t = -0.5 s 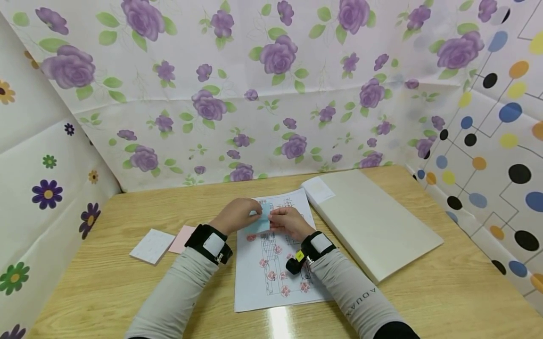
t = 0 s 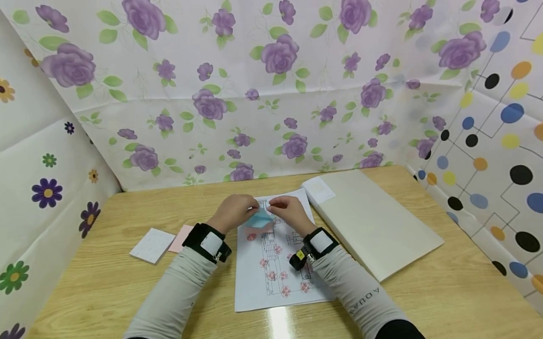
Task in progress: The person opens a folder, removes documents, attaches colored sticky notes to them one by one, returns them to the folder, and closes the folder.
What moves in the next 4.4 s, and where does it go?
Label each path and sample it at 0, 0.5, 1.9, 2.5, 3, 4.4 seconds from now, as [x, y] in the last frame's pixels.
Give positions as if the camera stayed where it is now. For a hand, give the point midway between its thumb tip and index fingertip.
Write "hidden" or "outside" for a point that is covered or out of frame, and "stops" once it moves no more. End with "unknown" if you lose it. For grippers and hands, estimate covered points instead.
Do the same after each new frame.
blue sticky note pad: [259, 220] [258, 226] [264, 222] [260, 228] [258, 228] [218, 211]
single blue sticky note: hidden [264, 215] [272, 206] [275, 210] [276, 210] [282, 205]
left hand: [257, 209] [259, 210] [254, 232] [249, 237] [244, 235] [209, 217]
right hand: [265, 206] [260, 212] [279, 209] [284, 209] [285, 206] [290, 205]

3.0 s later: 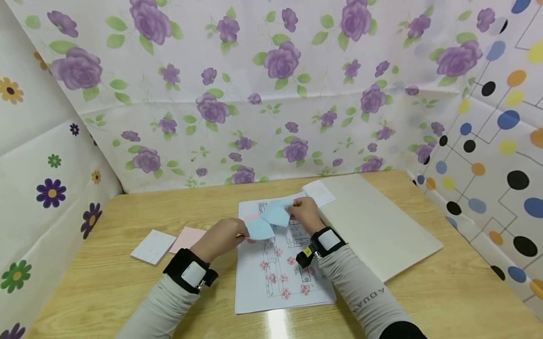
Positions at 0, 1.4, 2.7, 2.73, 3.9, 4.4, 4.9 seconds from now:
blue sticky note pad: [259, 230] [220, 213] [213, 222] [213, 222] [207, 224] stops
single blue sticky note: [277, 213] [283, 207] [285, 207] [285, 206] [285, 235] [283, 240] [287, 242]
left hand: [245, 237] [210, 219] [211, 229] [211, 229] [246, 232] [262, 240] [273, 244]
right hand: [286, 209] [291, 208] [292, 208] [292, 208] [295, 231] [295, 236] [296, 239]

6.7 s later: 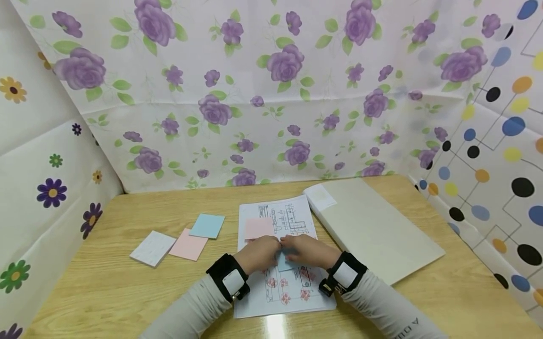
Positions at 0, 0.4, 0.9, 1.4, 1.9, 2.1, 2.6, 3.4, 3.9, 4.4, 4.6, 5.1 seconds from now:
single blue sticky note: [287, 261] [285, 261] [285, 261] [287, 259] [292, 256] [292, 255] stops
right hand: [279, 249] [278, 250] [279, 251] [282, 249] [297, 248] [298, 248] [298, 248] [305, 233] [311, 232] [310, 236] [313, 232] [308, 236]

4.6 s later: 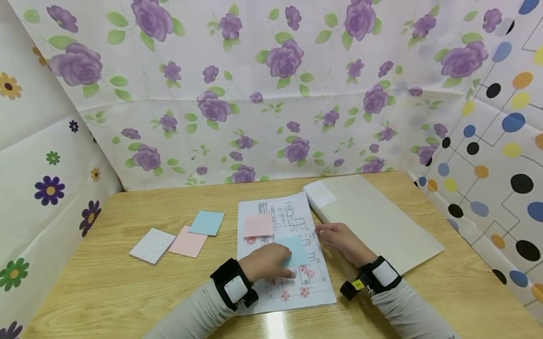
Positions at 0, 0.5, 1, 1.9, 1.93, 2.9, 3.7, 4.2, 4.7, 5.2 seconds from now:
single blue sticky note: [294, 250] [292, 249] [285, 243] hidden hidden hidden hidden hidden hidden hidden
drawing sheet with red stamps: [279, 252] [277, 251] [274, 251] [267, 246] [265, 246] [224, 225] [201, 234] [204, 244] [203, 246] [195, 243]
left hand: [287, 270] [291, 267] [299, 266] [281, 245] [278, 243] [197, 224] [155, 237] [159, 251] [154, 250] [130, 252]
right hand: [312, 229] [307, 233] [301, 233] [297, 224] [298, 224] [306, 226] [308, 227] [311, 230] stops

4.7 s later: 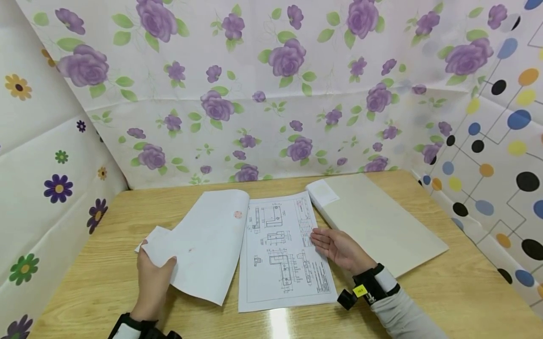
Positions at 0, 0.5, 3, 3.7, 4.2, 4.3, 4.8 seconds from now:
pale purple sticky note pad: [154, 236] [154, 236] hidden hidden [146, 219] [147, 215] [203, 203]
left hand: [159, 247] [135, 249] unknown

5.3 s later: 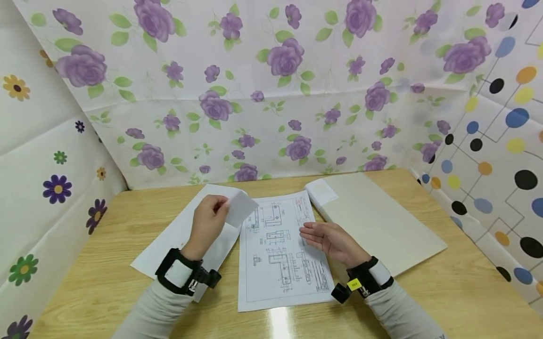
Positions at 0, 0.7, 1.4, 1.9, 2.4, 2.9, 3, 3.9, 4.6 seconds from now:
pale purple sticky note pad: [240, 208] [279, 222] [284, 229] [281, 229] [281, 229] [277, 227] [279, 226] stops
left hand: [226, 203] [268, 221] [276, 235] [276, 229] [275, 231] [272, 229] [275, 231] [275, 232] [270, 231]
right hand: [305, 223] [287, 222] [288, 226] [284, 228] stops

